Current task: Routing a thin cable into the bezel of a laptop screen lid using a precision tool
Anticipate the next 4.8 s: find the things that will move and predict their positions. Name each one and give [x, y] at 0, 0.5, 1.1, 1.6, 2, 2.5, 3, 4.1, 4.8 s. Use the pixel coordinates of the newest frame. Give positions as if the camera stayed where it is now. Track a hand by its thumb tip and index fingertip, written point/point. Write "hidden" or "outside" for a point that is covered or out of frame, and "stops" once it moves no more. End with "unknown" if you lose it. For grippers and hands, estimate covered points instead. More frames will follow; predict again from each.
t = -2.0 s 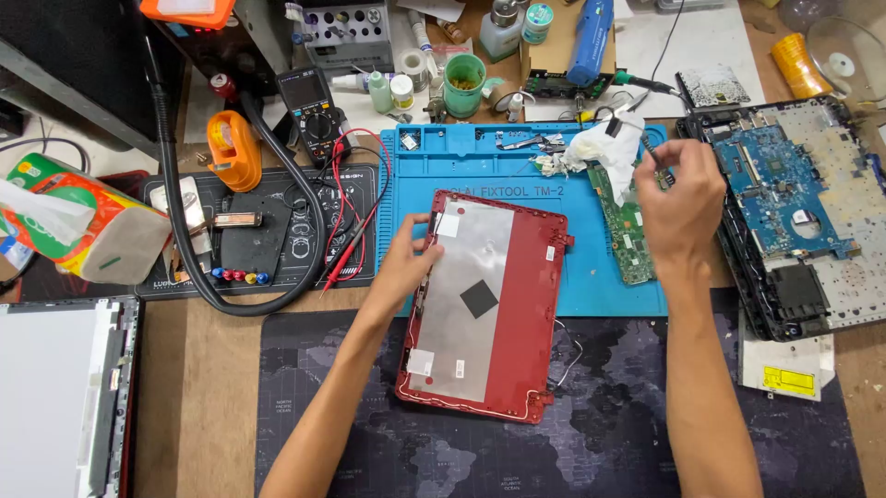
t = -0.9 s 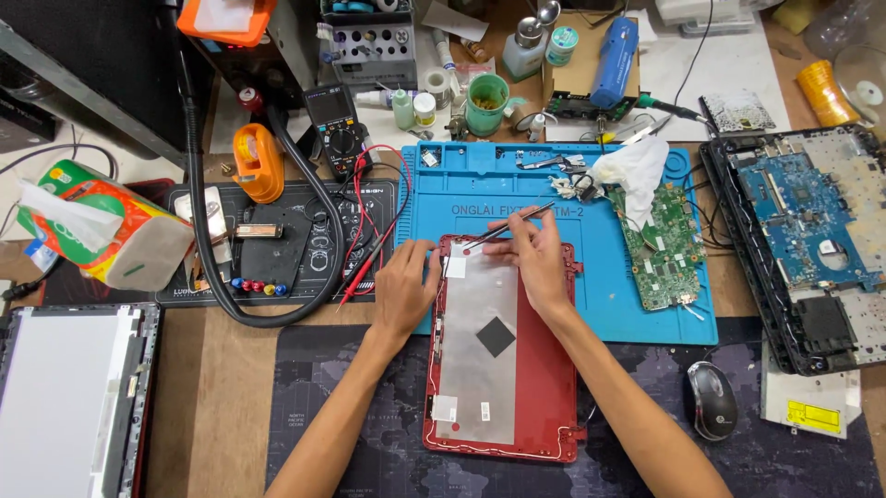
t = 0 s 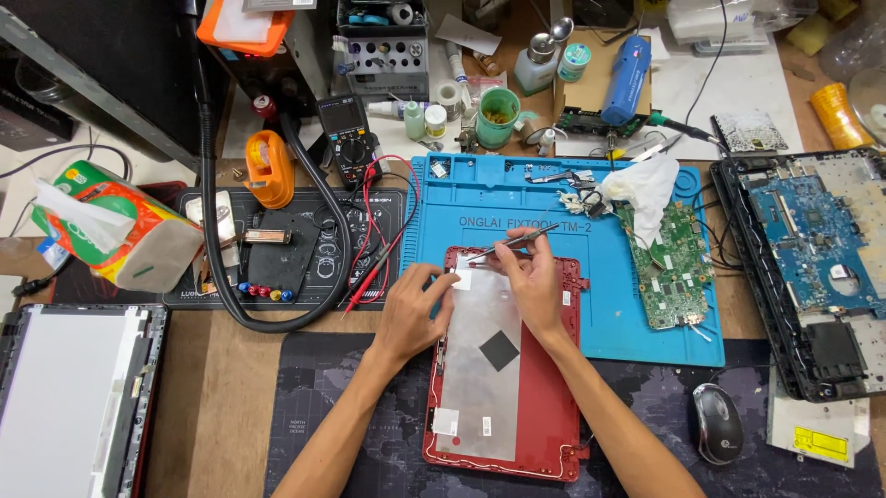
left hand: [449, 288]/[458, 282] [453, 289]/[459, 288] [452, 288]/[457, 288] [454, 288]/[457, 287] [454, 286]/[457, 287] [436, 282]/[455, 277] [414, 279]/[437, 283] [425, 281]/[455, 278] [427, 281]/[456, 274]
right hand: [503, 248]/[511, 234] [490, 254]/[498, 240] [487, 255]/[494, 242] [488, 254]/[496, 241] [491, 252]/[500, 238] [493, 252]/[504, 236] [489, 252]/[498, 239] [482, 257]/[488, 248] [483, 255]/[489, 247]

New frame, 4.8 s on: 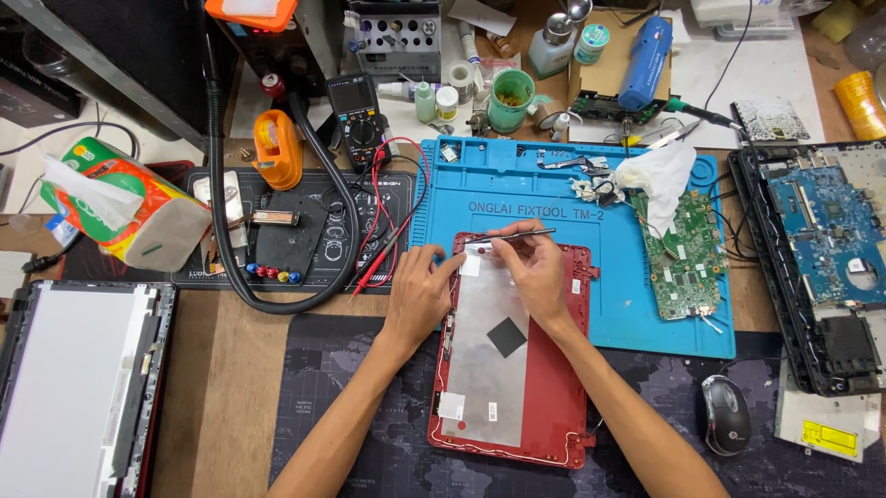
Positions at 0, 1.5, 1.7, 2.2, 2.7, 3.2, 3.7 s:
metal tweezers: [511, 235] [510, 237] [511, 236] [517, 234] [511, 238] [504, 246] [498, 251]
right hand: [493, 241]/[500, 233] [493, 240]/[498, 235] [492, 241]/[497, 237] [500, 237]/[505, 231] [495, 239]/[499, 234] [487, 245]/[491, 242] [482, 250]/[484, 249]

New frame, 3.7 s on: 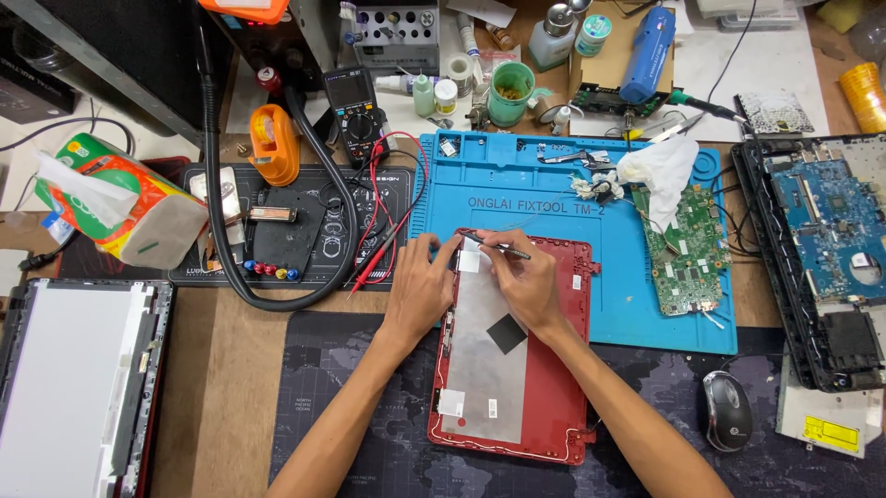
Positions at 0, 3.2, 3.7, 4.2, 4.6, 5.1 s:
metal tweezers: [497, 248] [519, 228] [526, 214] [547, 210] [535, 227] [524, 221]
right hand: [480, 246]/[482, 245] [501, 232]/[506, 225] [515, 219]/[518, 206] [533, 213]/[541, 206] [522, 232]/[528, 221] [515, 227]/[519, 219]

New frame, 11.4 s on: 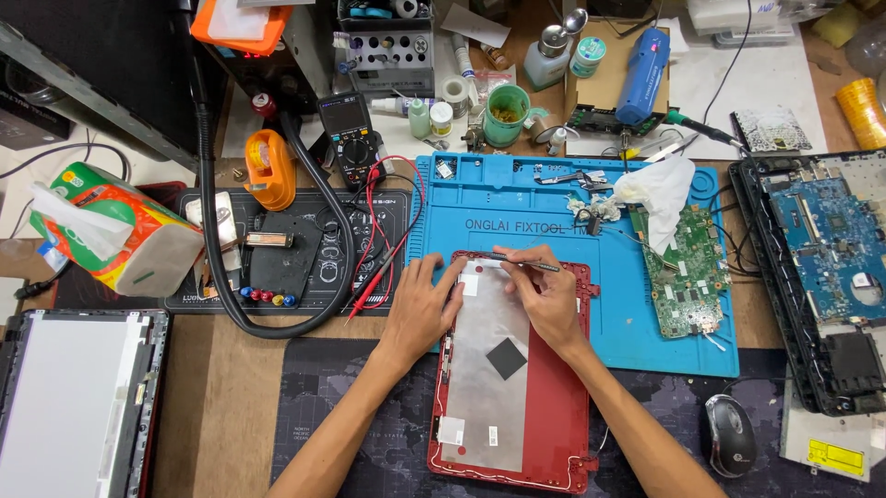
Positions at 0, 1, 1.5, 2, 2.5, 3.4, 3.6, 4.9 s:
red laptop screen lid: [512, 369] [512, 369] [512, 369] [512, 369] [512, 369] [512, 369] [512, 369] [522, 351]
metal tweezers: [516, 261] [518, 264] [519, 262] [518, 263] [518, 260] [593, 266] [603, 275] [591, 254]
left hand: [462, 285]/[465, 262] [472, 284]/[471, 256] [470, 279]/[474, 257] [469, 279]/[474, 258] [467, 278]/[474, 257] [469, 280]/[474, 257] [468, 280]/[474, 257] [463, 272]/[448, 253]
right hand: [504, 265]/[508, 262] [505, 265]/[507, 263] [505, 267]/[507, 262] [504, 266]/[506, 263] [509, 264]/[510, 259] [602, 279]/[599, 303] [591, 285]/[606, 307] [564, 270]/[585, 275]

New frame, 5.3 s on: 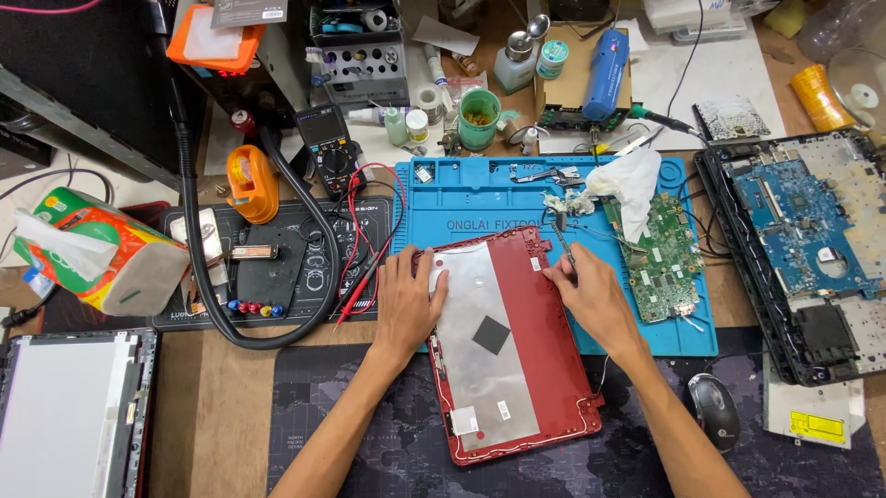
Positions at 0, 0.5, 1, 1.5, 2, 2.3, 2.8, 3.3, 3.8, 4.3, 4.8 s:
metal tweezers: [568, 250] [565, 251] [563, 251] [564, 248] [582, 243] [590, 232] [602, 219] [591, 217] [613, 217] [617, 255] [609, 239]
right hand: [550, 272]/[565, 278] [556, 271]/[566, 278] [554, 275]/[565, 281] [554, 269]/[567, 278] [582, 246]/[570, 246] [577, 236]/[572, 217] [589, 218]/[602, 212] [578, 218]/[587, 214] [594, 213]/[604, 211] [600, 248]/[612, 250] [595, 239]/[605, 235]

